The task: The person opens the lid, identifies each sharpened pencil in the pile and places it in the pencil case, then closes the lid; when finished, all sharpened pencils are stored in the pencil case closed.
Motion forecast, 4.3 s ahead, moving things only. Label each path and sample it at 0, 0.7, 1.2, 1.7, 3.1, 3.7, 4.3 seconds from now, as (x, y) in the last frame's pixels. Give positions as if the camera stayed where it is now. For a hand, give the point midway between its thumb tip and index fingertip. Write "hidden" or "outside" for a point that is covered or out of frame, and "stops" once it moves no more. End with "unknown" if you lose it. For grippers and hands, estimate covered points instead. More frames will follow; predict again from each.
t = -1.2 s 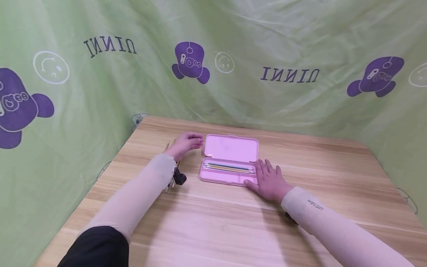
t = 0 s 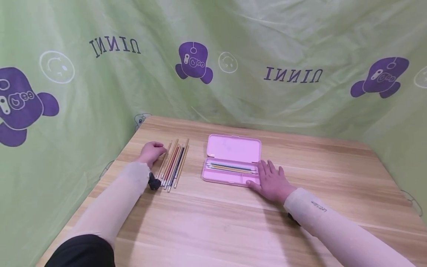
yellow pencil: (164, 159) (165, 158) (161, 155) (163, 149) (217, 150) (225, 156) (232, 161)
left hand: (163, 149) (165, 156) (162, 149) (165, 146) (220, 148) (231, 155) (236, 162)

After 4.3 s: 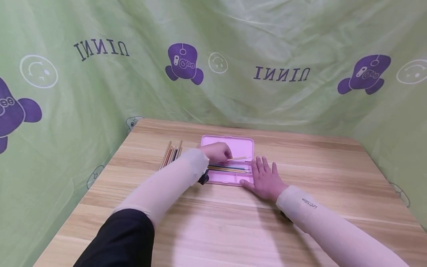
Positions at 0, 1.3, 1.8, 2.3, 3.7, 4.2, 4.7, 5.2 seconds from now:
left hand: (229, 162) (177, 146) (167, 156) (167, 160) (171, 160) (172, 162) (171, 162) (167, 154)

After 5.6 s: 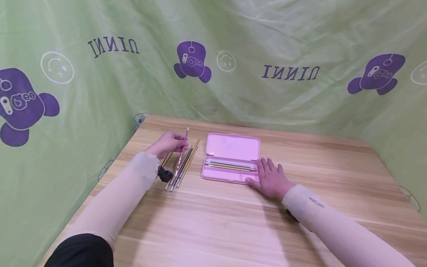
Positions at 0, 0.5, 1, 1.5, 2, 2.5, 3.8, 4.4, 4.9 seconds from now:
red pencil: (181, 151) (202, 149) (218, 154) (226, 154) (230, 158) (231, 163) stops
left hand: (186, 142) (207, 139) (225, 146) (236, 151) (240, 157) (239, 161) (188, 155) (185, 155) (183, 157)

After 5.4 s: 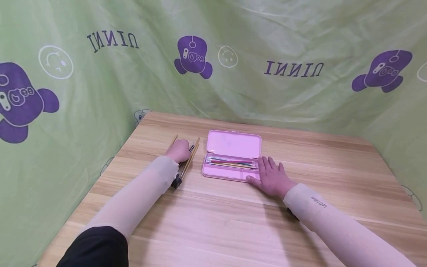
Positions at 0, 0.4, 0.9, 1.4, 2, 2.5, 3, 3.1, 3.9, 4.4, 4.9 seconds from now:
yellow pencil: hidden (181, 160) (179, 160) (189, 151) (192, 144) (202, 142) (216, 140) (219, 141) (228, 151) (232, 156) (233, 165)
left hand: (184, 153) (185, 155) (183, 154) (190, 142) (194, 138) (204, 138) (217, 136) (221, 137) (233, 149) (235, 157) (236, 161)

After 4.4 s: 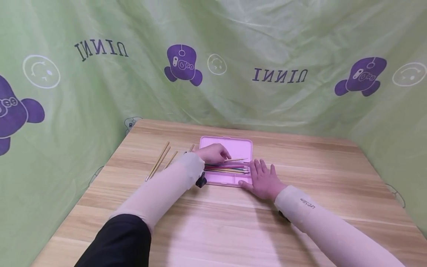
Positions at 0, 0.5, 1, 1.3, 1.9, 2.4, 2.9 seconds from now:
pink pencil case: (225, 162) (225, 162) (225, 162) (225, 162) (226, 162) (226, 171) hidden
left hand: (227, 161) (228, 165) (222, 146) (205, 130) (206, 140) (206, 167) unknown

